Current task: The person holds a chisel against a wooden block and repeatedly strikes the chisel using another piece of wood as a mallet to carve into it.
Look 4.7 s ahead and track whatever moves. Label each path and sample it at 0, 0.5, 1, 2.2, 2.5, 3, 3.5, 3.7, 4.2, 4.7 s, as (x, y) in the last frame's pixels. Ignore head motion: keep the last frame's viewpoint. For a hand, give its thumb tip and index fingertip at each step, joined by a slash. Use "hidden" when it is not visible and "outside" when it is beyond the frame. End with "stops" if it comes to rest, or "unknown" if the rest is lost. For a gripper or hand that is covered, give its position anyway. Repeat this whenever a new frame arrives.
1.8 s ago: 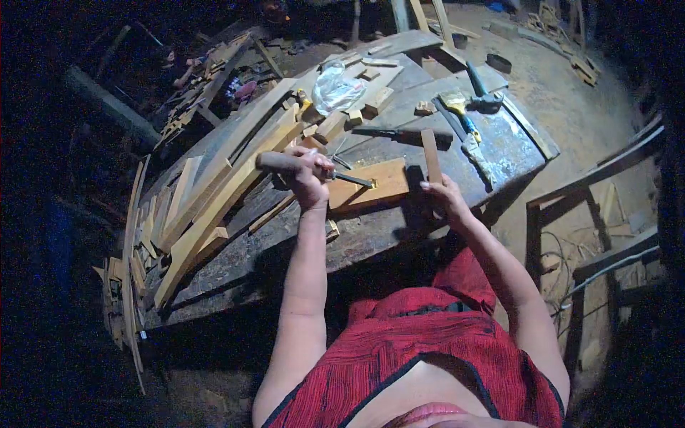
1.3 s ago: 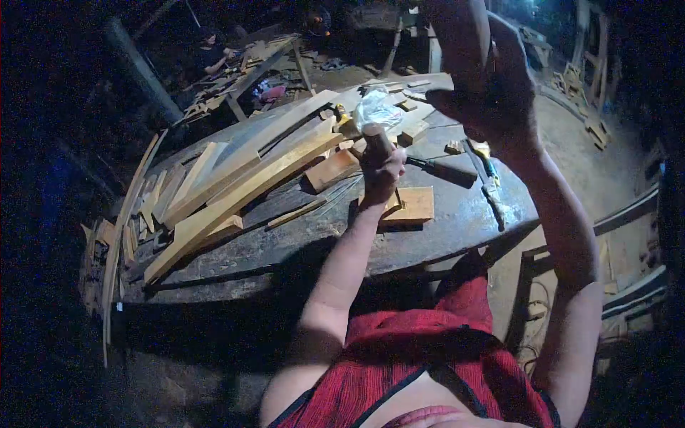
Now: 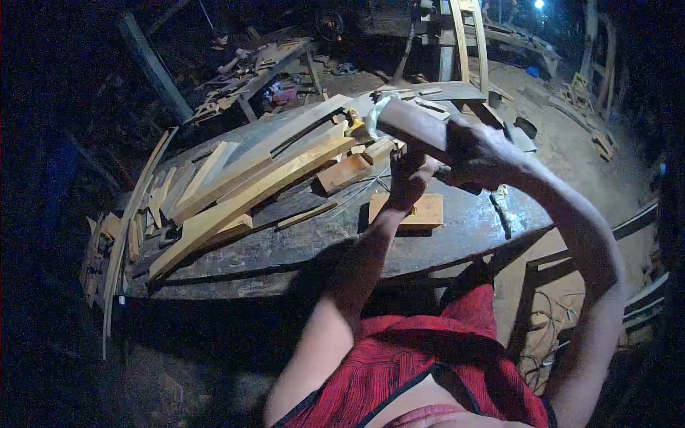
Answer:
wooden-handled chisel: (413, 167) (396, 164) (413, 171) (437, 164) (434, 160) (455, 170) (462, 178) (459, 176) (441, 168) (393, 158)
flat wooden stick mallet: (426, 131) (450, 198) (455, 200) (453, 200) (456, 199) (592, 154) (598, 164) (525, 157) (522, 178) (458, 209)
left hand: (433, 164)/(429, 148) (414, 158)/(406, 160) (426, 162)/(417, 158) (456, 161)/(447, 155) (451, 161)/(442, 159) (470, 177)/(468, 162) (477, 185)/(478, 165) (475, 184)/(477, 164) (461, 177)/(451, 165) (409, 150)/(400, 151)
right hand: (454, 178)/(449, 134) (441, 211)/(440, 215) (440, 218)/(450, 207) (443, 215)/(443, 214) (445, 216)/(446, 214) (570, 169)/(572, 150) (567, 178)/(577, 152) (524, 197)/(525, 162) (508, 199)/(510, 194) (450, 227)/(452, 225)

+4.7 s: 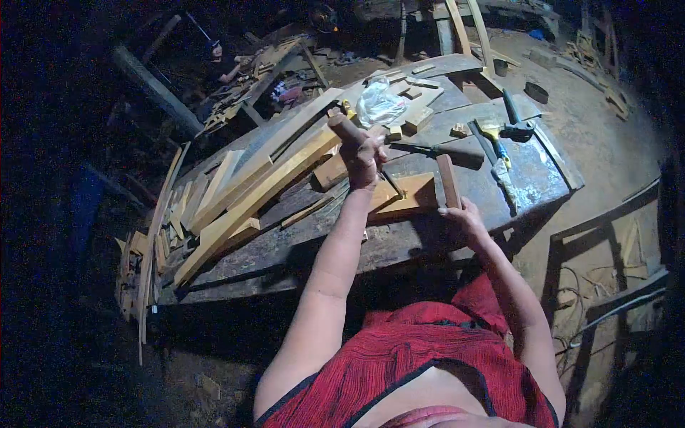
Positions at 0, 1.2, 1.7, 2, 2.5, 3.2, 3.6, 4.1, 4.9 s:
wooden-handled chisel: (364, 149) (355, 160) (365, 156) (368, 155) (372, 158) (361, 157) (372, 156) (379, 137) (411, 142)
flat wooden stick mallet: (451, 189) (447, 184) (340, 112) (301, 96) (336, 110) (438, 181) (434, 183) (439, 183) (440, 181)
left hand: (378, 138)/(371, 140) (364, 146)/(359, 151) (377, 145)/(370, 145) (379, 147)/(372, 147) (381, 143)/(375, 146) (374, 145)/(368, 147) (384, 152)/(379, 146) (393, 122)/(386, 126) (431, 141)/(424, 143)
right hand: (442, 210)/(447, 207) (445, 207)/(451, 201) (358, 134)/(341, 98) (325, 137)/(320, 101) (383, 151)/(376, 106) (427, 204)/(436, 200) (422, 203)/(433, 199) (428, 197)/(431, 200) (429, 199)/(432, 200)

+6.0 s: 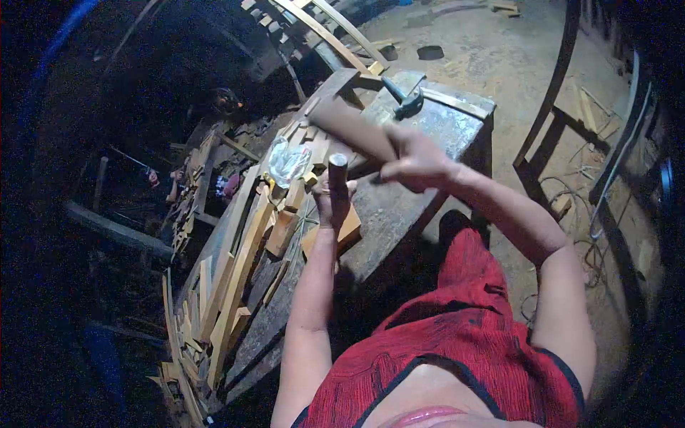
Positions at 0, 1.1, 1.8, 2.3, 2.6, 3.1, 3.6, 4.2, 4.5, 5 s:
wooden-handled chisel: (338, 187) (331, 192) (270, 241) (271, 233) (271, 228) stops
flat wooden stick mallet: (359, 134) (365, 155) (369, 201) (367, 204) (365, 204) (182, 195) (223, 225) (156, 203) (179, 202) (181, 219)
left hand: (353, 183)/(344, 180) (346, 187)/(338, 183) (248, 229)/(252, 236) (263, 217)/(262, 222) (269, 214)/(267, 216) (276, 217)/(282, 216) (275, 218)/(277, 220) (273, 215)/(275, 218) (272, 219)/(277, 218) (277, 215)/(276, 216)
right hand: (380, 174)/(376, 138) (381, 198)/(376, 165) (368, 217)/(374, 215) (368, 221)/(378, 217) (366, 222)/(377, 219) (222, 223)/(203, 191) (221, 226)/(211, 213) (208, 224)/(195, 223) (220, 214)/(211, 200) (201, 234)/(196, 206)

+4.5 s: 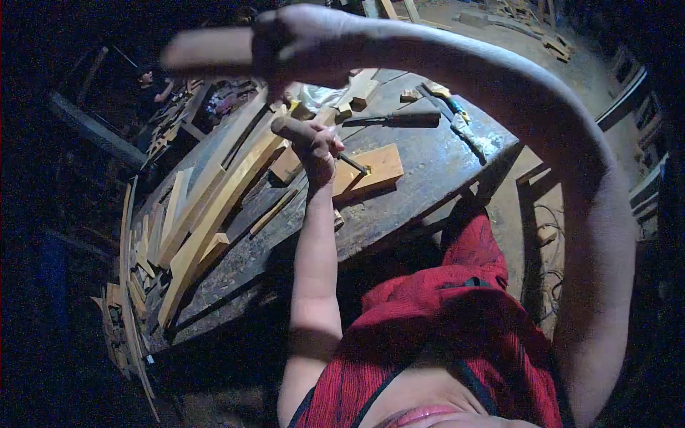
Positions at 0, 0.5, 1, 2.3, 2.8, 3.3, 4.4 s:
wooden-handled chisel: (319, 143) (326, 140) (312, 150) (315, 147) (337, 130) (341, 124) (331, 132)
flat wooden stick mallet: (230, 53) (237, 68) (398, 141) (408, 145) (411, 144) (408, 2) (271, 63)
left hand: (323, 129)/(326, 131) (336, 126)/(331, 127) (316, 136)/(312, 137) (306, 123)/(303, 132) (341, 110)/(331, 112) (351, 109)/(346, 113) (342, 116)/(335, 117)
right hand: (285, 89)/(279, 69) (261, 99)/(269, 59) (392, 165)/(399, 159) (400, 160)/(397, 162) (403, 160)/(401, 162) (399, 44)/(398, 8) (305, 92)/(292, 68)

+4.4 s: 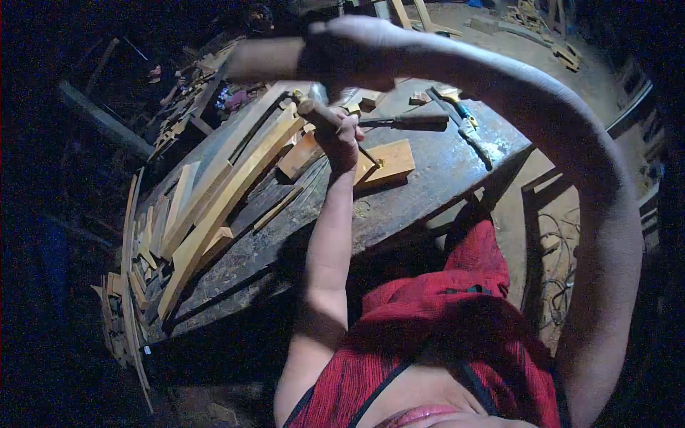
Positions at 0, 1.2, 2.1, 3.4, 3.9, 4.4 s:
wooden-handled chisel: (339, 131) (321, 164) (352, 127) (387, 110) (398, 119) (374, 116)
flat wooden stick mallet: (284, 60) (413, 147) (419, 145) (505, 52) (421, 70) (430, 92)
left hand: (351, 115)/(344, 116) (303, 144)/(301, 151) (359, 108)/(348, 110) (408, 103)/(399, 106) (422, 116)/(410, 100) (390, 106)/(382, 109)
right hand: (316, 90)/(304, 66) (408, 164)/(412, 165) (414, 161)/(415, 162) (492, 71)/(484, 44) (449, 93)/(445, 54) (441, 135)/(444, 106)

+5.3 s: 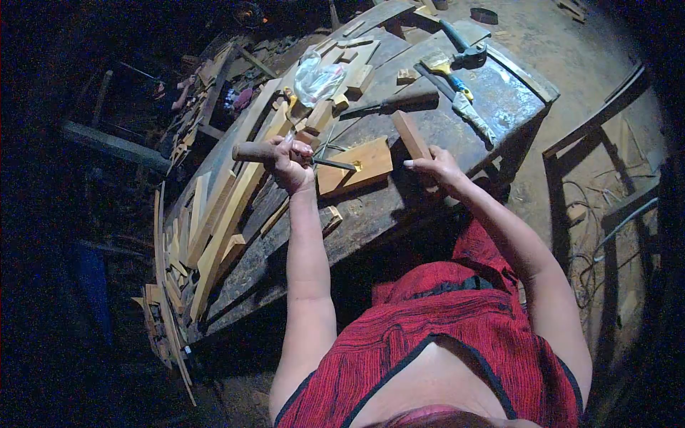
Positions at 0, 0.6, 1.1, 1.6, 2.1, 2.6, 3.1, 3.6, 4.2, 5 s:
wooden-handled chisel: (293, 157) (290, 152) (285, 158) (288, 161) (296, 154) (296, 148) (290, 167) (301, 184) (295, 151) (323, 116)
flat wooden stick mallet: (414, 144) (412, 145) (207, 86) (155, 129) (224, 157) (164, 110) (362, 109) (394, 137) (416, 136) (411, 133)
rectangular wooden block with carved hole: (355, 168) (355, 168) (355, 168) (355, 168) (355, 168) (355, 168) (355, 168) (355, 168) (355, 168) (367, 152)
left hand: (286, 138)/(280, 141) (282, 133)/(280, 138) (287, 143)/(283, 142) (288, 146)/(287, 147) (297, 136)/(299, 140) (307, 135)/(301, 136) (291, 152)/(286, 152) (283, 169)/(286, 176) (282, 128)/(282, 137) (335, 100)/(328, 103)
right hand: (408, 163)/(418, 159) (408, 166)/(417, 161) (222, 129)/(226, 94) (192, 142)/(180, 122) (234, 170)/(233, 148) (228, 136)/(220, 111) (364, 139)/(371, 123) (392, 157)/(396, 157) (413, 138)/(405, 145) (406, 142)/(401, 147)

